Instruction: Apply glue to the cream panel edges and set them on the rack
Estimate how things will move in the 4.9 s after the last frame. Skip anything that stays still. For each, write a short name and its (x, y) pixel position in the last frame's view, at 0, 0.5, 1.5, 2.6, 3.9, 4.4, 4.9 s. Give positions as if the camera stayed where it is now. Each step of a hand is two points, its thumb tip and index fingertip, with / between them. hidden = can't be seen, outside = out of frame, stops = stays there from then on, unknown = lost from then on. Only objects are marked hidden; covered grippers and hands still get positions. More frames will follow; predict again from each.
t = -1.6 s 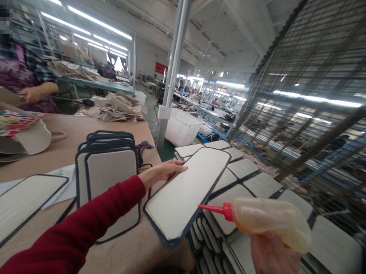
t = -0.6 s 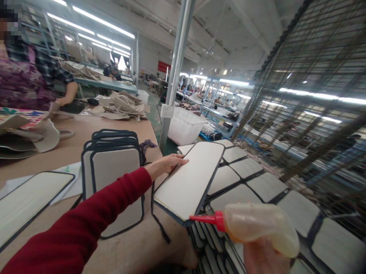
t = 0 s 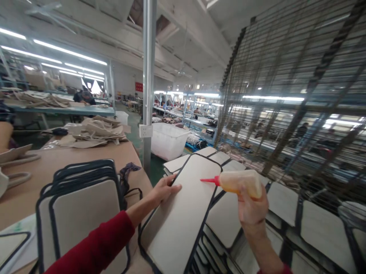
glue squeeze bottle with red nozzle: (237, 183) (220, 223) (197, 220) (234, 201) hidden hidden hidden
cream panel with dark trim: (180, 213) (185, 209) (174, 209) (173, 213) outside outside outside
left hand: (185, 188)/(186, 178) (182, 194)/(189, 178) (174, 194)/(181, 179) (175, 191)/(182, 179) (257, 255)/(246, 228) (255, 254)/(261, 258) (261, 261)/(265, 247)
right hand: (243, 184)/(251, 179) (228, 221)/(236, 207) (207, 211)/(216, 198) (234, 208)/(250, 203) unknown

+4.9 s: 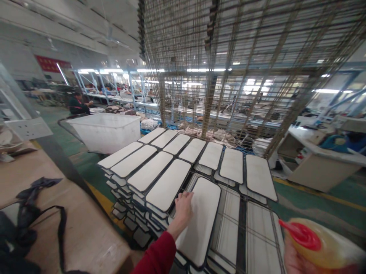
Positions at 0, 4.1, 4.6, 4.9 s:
left hand: (188, 206)/(192, 195) outside unknown

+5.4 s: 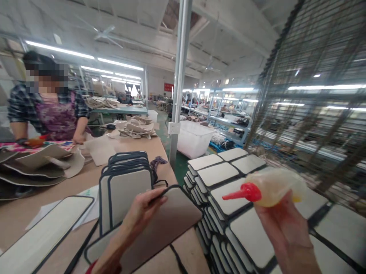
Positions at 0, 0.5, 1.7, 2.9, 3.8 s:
glue squeeze bottle with red nozzle: (270, 187) (340, 212) outside (351, 236) (347, 247)
cream panel with dark trim: (157, 228) (197, 244) (205, 248) (195, 248) (188, 244)
left hand: (163, 199)/(165, 195) (236, 246)/(242, 250) (250, 257)/(263, 263) (234, 220)/(231, 224) (226, 209)/(226, 214)
right hand: (285, 184)/(274, 175) outside/(323, 178) outside/(335, 189) outside/(354, 209) outside/(341, 214)

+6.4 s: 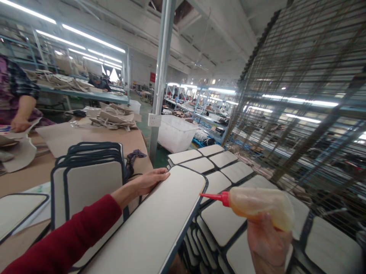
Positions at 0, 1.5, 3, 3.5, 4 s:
glue squeeze bottle with red nozzle: hidden (248, 209) (256, 226) (256, 230) (256, 233)
cream panel with dark trim: (150, 228) (147, 234) (166, 217) (165, 212) (163, 207)
left hand: (173, 175)/(169, 177) (176, 170)/(173, 171) (175, 163)/(178, 164) (172, 161)/(176, 164) (168, 159)/(172, 162)

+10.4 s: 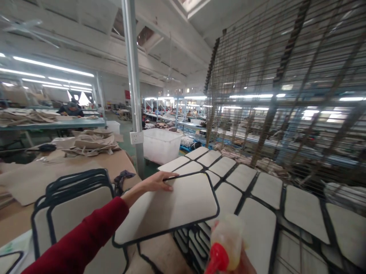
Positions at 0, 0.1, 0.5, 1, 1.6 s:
glue squeeze bottle with red nozzle: hidden (251, 238) (284, 208) (300, 213) (316, 220)
cream panel with dark trim: (170, 205) (167, 210) (158, 232) (168, 242) (174, 236)
left hand: (174, 191)/(181, 177) (171, 194)/(179, 179) (168, 210)/(182, 198) (175, 214)/(189, 203) (181, 210)/(194, 198)

